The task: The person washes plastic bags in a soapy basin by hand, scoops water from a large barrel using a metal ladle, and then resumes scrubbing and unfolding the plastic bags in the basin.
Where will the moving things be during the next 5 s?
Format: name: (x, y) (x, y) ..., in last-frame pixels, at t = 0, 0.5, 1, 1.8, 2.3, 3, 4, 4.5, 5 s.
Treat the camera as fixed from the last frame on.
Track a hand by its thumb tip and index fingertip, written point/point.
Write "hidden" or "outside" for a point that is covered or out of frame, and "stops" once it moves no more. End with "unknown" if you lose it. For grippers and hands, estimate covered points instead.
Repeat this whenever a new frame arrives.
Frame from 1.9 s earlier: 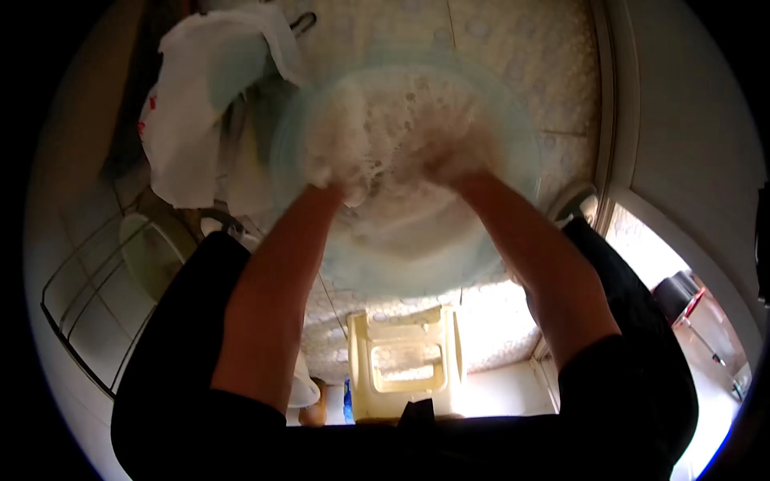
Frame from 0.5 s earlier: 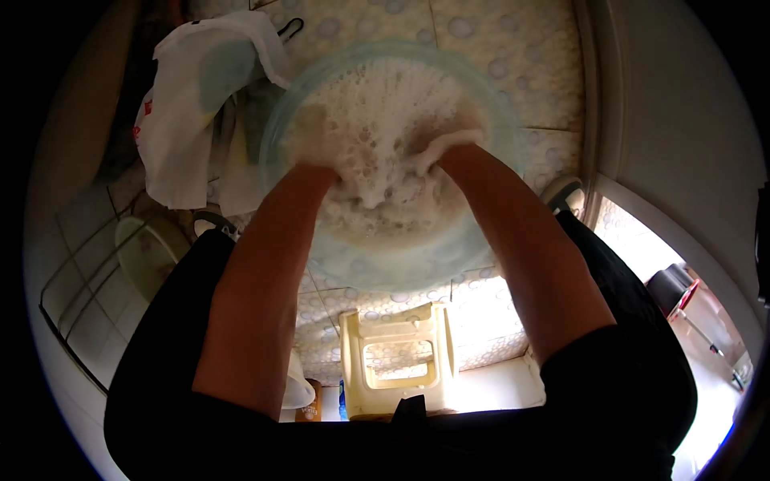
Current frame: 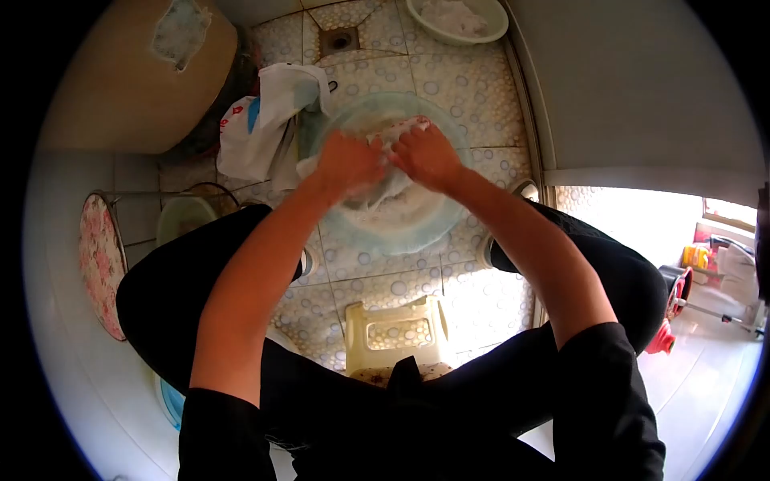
white plastic bag with red label: (380, 166) (391, 178) (386, 185) (394, 184) (388, 185) (383, 165) (382, 186) (384, 172) (388, 179)
left hand: (379, 160)/(369, 151) (386, 167)/(380, 148) (376, 155)/(374, 151) (390, 187)/(382, 166) (374, 159)/(367, 148) (380, 204)/(378, 164) (373, 181)/(356, 163) (380, 165)/(378, 141) (378, 146)/(369, 143)
right hand: (395, 158)/(402, 152) (390, 163)/(393, 139) (405, 167)/(401, 159) (395, 175)/(397, 161) (404, 163)/(409, 159) (395, 179)/(399, 153) (399, 145)/(407, 147) (388, 170)/(388, 152) (394, 140)/(396, 136)

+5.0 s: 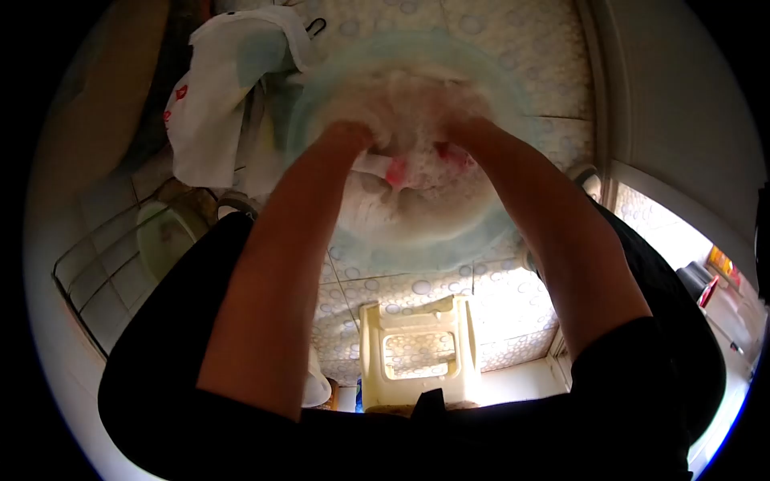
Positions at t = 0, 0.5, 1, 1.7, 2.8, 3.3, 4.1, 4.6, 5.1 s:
white plastic bag with red label: (409, 162) (426, 205) (419, 176) (414, 177) (414, 155) (424, 184) (413, 159) (423, 202) (411, 169)
left hand: (392, 114)/(379, 106) (414, 232)/(404, 195) (396, 157)/(385, 151) (386, 173)/(389, 117) (407, 119)/(383, 87) (418, 219)/(403, 158) (404, 128)/(388, 105) (416, 231)/(404, 178) (391, 152)/(383, 129)
right hand: (418, 105)/(420, 96) (442, 222)/(441, 197) (419, 154)/(415, 144) (435, 164)/(421, 127) (429, 105)/(436, 90) (443, 184)/(450, 162) (425, 116)/(432, 105) (432, 192)/(440, 179) (426, 153)/(428, 141)

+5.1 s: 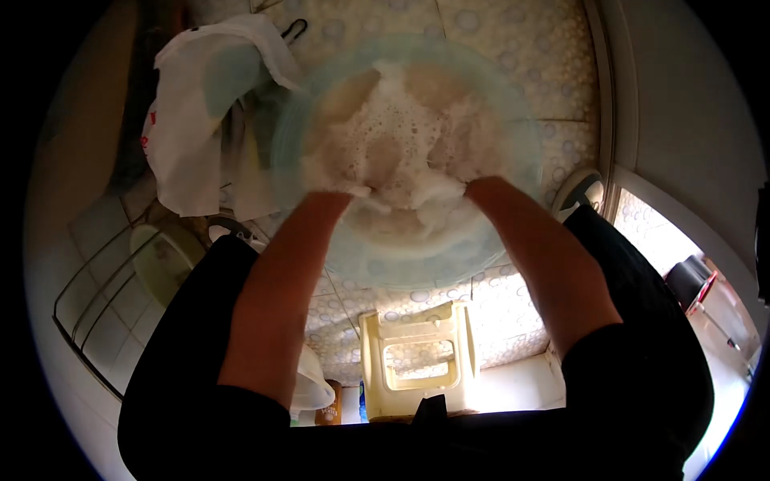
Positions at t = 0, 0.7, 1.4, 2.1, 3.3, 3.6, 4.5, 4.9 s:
white plastic bag with red label: (407, 180) (450, 317) (451, 477) (257, 434) outside hidden hidden hidden
left hand: (385, 162)/(376, 138) (426, 331)/(429, 199) (64, 353)/(63, 224) unknown
right hand: (422, 165)/(423, 150) (516, 263)/(517, 213) (660, 465)/(601, 438) (492, 444)/(520, 423) unknown

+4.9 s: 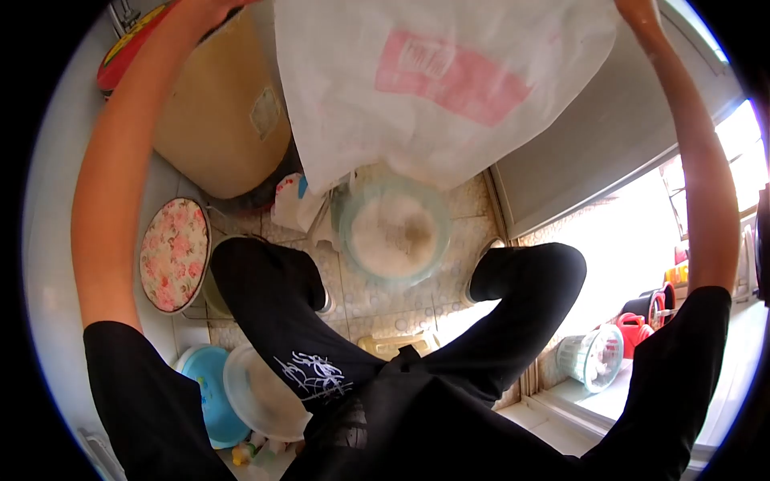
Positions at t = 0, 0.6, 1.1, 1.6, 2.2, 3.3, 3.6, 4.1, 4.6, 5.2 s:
white plastic bag with red label: (445, 82) (404, 109) (392, 184) (396, 171) (423, 145) (441, 124) (419, 145) (451, 141) (420, 117) (414, 119)
left hand: outside (298, 94)/(307, 101) (387, 226)/(387, 229) (369, 141)/(371, 140) (386, 156)/(383, 138) (379, 82)/(391, 80) (408, 87)/(428, 91) (353, 146)/(359, 154) (372, 150)/(382, 153) (371, 110)/(396, 118)
right hand: outside (458, 49)/(453, 58) (420, 201)/(419, 203) (420, 169)/(414, 166) (457, 110)/(442, 108) (482, 77)/(469, 73) (424, 104)/(426, 97) (491, 108)/(492, 95) (461, 118)/(461, 97) (449, 111)/(449, 101)

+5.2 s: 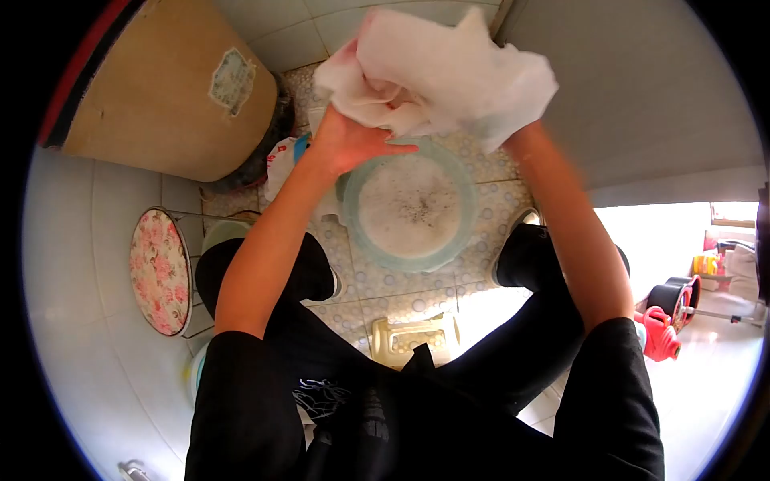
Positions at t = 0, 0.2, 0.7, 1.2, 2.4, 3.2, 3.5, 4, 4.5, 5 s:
white plastic bag with red label: (433, 78) (426, 97) (424, 115) (393, 140) (310, 178) (325, 153) (318, 166) (281, 157) (309, 165) (344, 176)
bunch of white printed plastic bags: (291, 166) (291, 166) (291, 166) (291, 166) (291, 166) (291, 166) (298, 114) (256, 86) (65, 372) (301, 51)
left hand: (360, 72)/(403, 77) (388, 74)/(419, 80) (402, 97)/(411, 91) (400, 134)/(409, 121) (311, 199)/(310, 180) (299, 145)/(288, 140) (311, 140)/(304, 149) (278, 118)/(263, 118) (291, 183)/(298, 152) (304, 121)/(301, 104)
right hand: (488, 66)/(486, 49) (464, 82)/(454, 73) (421, 131)/(425, 110) (419, 123)/(426, 113) (430, 146)/(431, 145) (369, 110)/(378, 116) (350, 113)/(338, 128) (307, 101)/(297, 101) (312, 162)/(312, 134) (399, 119)/(382, 107)

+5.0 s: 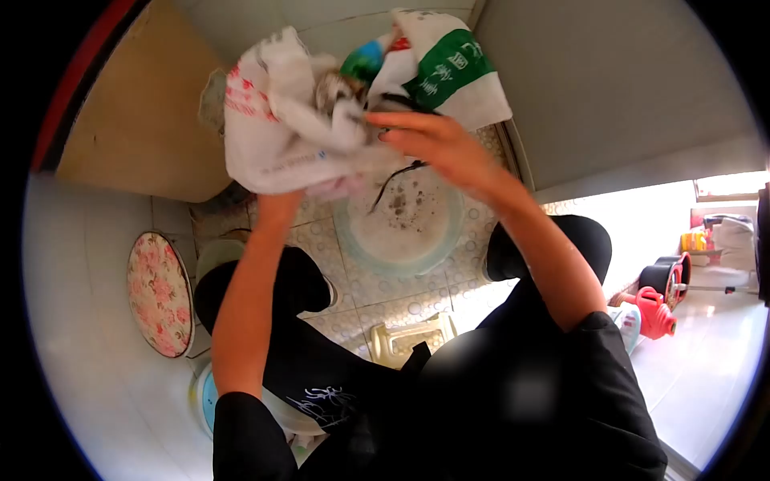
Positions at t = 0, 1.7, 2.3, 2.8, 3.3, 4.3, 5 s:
white plastic bag with red label: (337, 188) (349, 188) (383, 198) (349, 189) (255, 149) (208, 127) (197, 108)
bunch of white printed plastic bags: (355, 102) (385, 82) (393, 98) (378, 116) (205, 132) (202, 117) (189, 132)
translucent blue-green wash basin: (401, 216) (401, 216) (401, 216) (401, 216) (401, 216) (399, 152) (390, 119)
left hand: (296, 138)/(291, 121) (309, 146)/(304, 129) (380, 164)/(371, 139) (331, 131)/(323, 115) (194, 119)/(186, 112) (156, 123)/(167, 104) (156, 119)/(167, 109)
right hand: (388, 133)/(371, 122) (431, 121)/(409, 97) (386, 114)/(386, 105) (387, 133)/(376, 118) (423, 252)/(436, 259) (418, 192)/(417, 185) (376, 90)/(383, 94)

